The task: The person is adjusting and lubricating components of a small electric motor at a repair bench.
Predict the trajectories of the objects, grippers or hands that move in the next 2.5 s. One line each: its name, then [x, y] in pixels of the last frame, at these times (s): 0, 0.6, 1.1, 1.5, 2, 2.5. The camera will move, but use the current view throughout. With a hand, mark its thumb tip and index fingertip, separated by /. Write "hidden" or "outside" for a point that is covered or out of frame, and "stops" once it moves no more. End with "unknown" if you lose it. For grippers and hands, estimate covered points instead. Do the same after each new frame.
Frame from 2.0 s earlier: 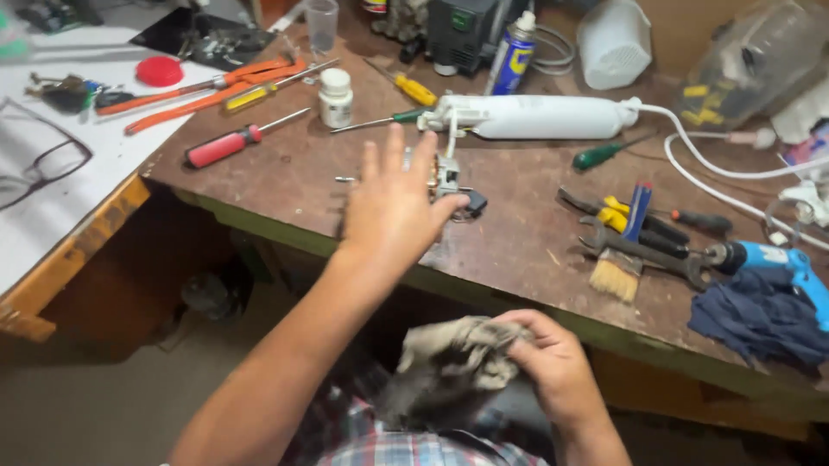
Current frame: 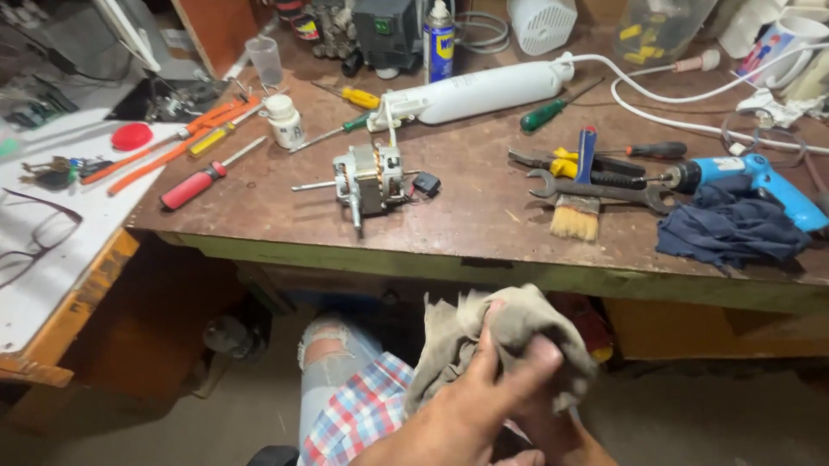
grey-beige cloth rag: [499, 343] [467, 376] [450, 350] [483, 339] [494, 321] [441, 289]
left hand: [533, 440]/[539, 348] [373, 310]/[455, 271] [439, 309]/[422, 259] [419, 329]/[491, 333] [442, 328]/[455, 297] [421, 298]/[426, 262]
right hand: [460, 405]/[465, 362] outside/[439, 444] unknown

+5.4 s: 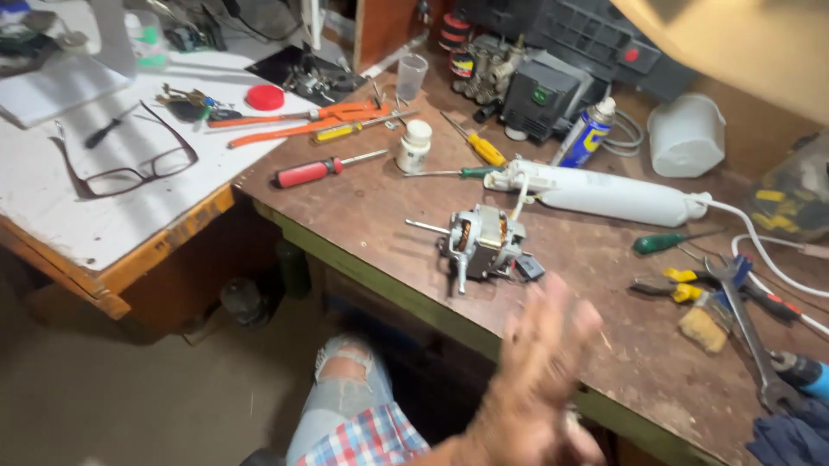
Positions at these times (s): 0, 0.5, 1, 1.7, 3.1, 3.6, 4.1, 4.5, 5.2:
grey-beige cloth rag: hidden hidden [636, 387] [619, 334] stops
left hand: [599, 442]/[595, 323] outside/[661, 422] [461, 421]/[544, 326] [412, 354]/[475, 351] [427, 381]/[493, 377] [427, 377]/[493, 375] [426, 351]/[495, 355] [445, 323]/[480, 313] [464, 266]/[468, 204]

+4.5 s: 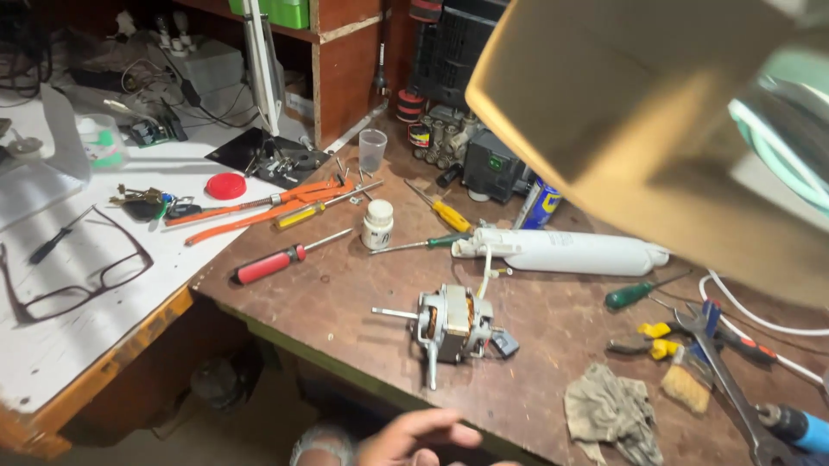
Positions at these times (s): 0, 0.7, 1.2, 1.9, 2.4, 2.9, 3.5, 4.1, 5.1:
small electric motor: [453, 324] [448, 331] [448, 342] [462, 330] [450, 329] [442, 329] [442, 330] [437, 330] [442, 336]
left hand: [420, 443]/[457, 417] [436, 364]/[436, 288] [437, 382]/[440, 301] [450, 354]/[458, 314] [456, 299]/[441, 305] [434, 285]/[423, 324] [441, 350]/[427, 280] [442, 370]/[433, 297] [446, 379]/[434, 295]

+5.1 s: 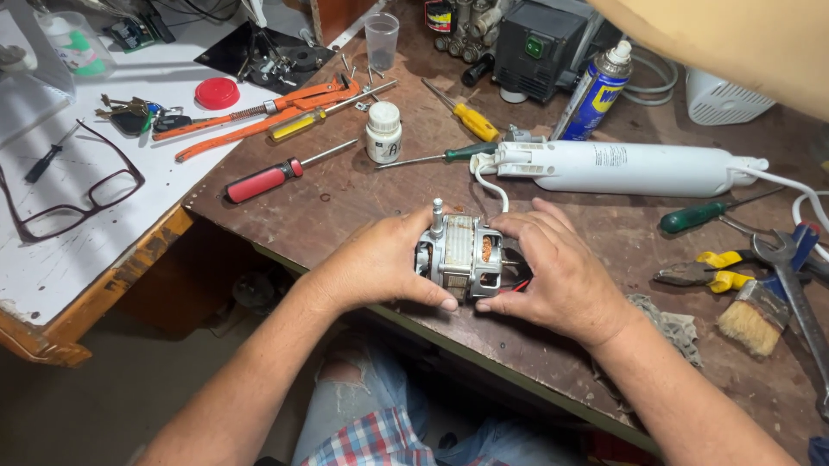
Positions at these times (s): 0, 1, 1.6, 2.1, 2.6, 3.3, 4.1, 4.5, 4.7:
small electric motor: [459, 259] [466, 263] [472, 256] [492, 262] [506, 252] [474, 279] [482, 264] stops
small metal screw: hidden hidden hidden hidden hidden [544, 217] [519, 236] [510, 237] [507, 237]
left hand: [458, 307]/[450, 213] [455, 317]/[452, 221] [451, 301]/[461, 214] [350, 66]/[347, 79] [359, 44]/[365, 43] [536, 211]/[534, 186] [478, 310]/[481, 218] [486, 315]/[487, 212] [496, 313]/[497, 219]
right hand: [474, 311]/[494, 226] [472, 309]/[485, 229] [486, 311]/[494, 223] [520, 297]/[521, 218] [572, 256]/[566, 203] [550, 239]/[555, 213] [532, 240]/[520, 235] [518, 242]/[510, 238] [512, 240]/[508, 233]

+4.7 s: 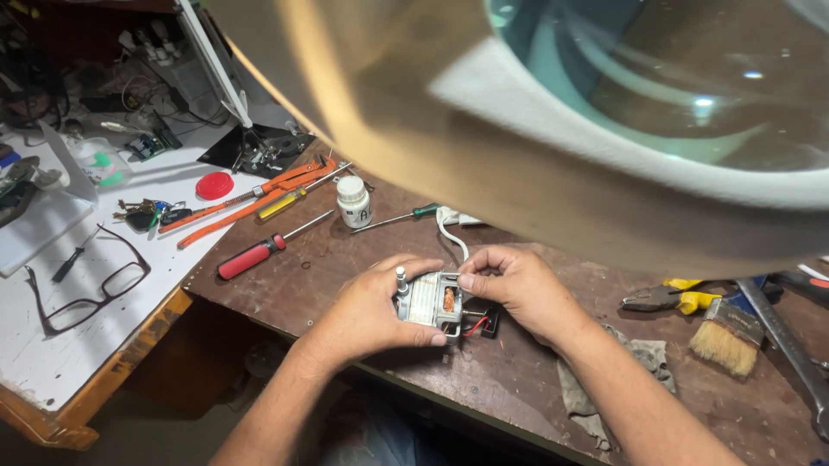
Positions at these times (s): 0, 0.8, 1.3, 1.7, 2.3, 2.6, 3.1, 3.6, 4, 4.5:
screwdriver with solid yellow handle: hidden [433, 174] [511, 231] [611, 304] [590, 316] [587, 315] [584, 326] [586, 302] [580, 276] [573, 278]
left hand: [445, 347]/[442, 261] [438, 340]/[446, 266] [431, 328]/[441, 264] stops
right hand: [459, 278]/[457, 272] [432, 184]/[437, 169] [498, 202]/[507, 207] [626, 318]/[615, 300] [602, 327]/[594, 303] [602, 326]/[594, 302] [592, 347]/[592, 317] [599, 315]/[589, 292] [587, 280]/[589, 256] [596, 260]/[593, 246]

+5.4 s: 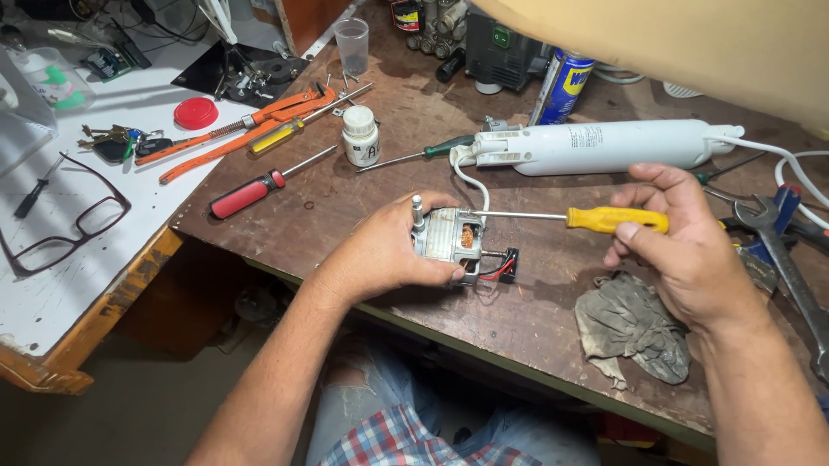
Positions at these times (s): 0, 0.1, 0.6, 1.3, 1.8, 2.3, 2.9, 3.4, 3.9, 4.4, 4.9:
small electric motor: [448, 241] [447, 241] [447, 242] [446, 243] [449, 243] [454, 242] stops
screwdriver with solid yellow handle: [609, 219] [604, 218] [603, 226] [601, 226] [608, 221] [604, 227] [611, 238] stops
left hand: [455, 277]/[457, 215] [455, 278]/[458, 215] [455, 278]/[457, 214] [456, 280]/[457, 215] [457, 280]/[458, 214] [457, 284]/[457, 186] [467, 285]/[451, 179] [468, 288]/[456, 190] [468, 288]/[458, 192] [464, 287]/[455, 196] [463, 286]/[453, 200]
right hand: [624, 227]/[632, 174] [626, 210]/[628, 180] [630, 202]/[626, 185] [628, 204]/[619, 185] [625, 224]/[631, 177] [625, 213]/[623, 192] [623, 248]/[627, 202] [634, 232]/[633, 209] [639, 227]/[633, 200] [628, 244]/[640, 193] [646, 217]/[632, 205]

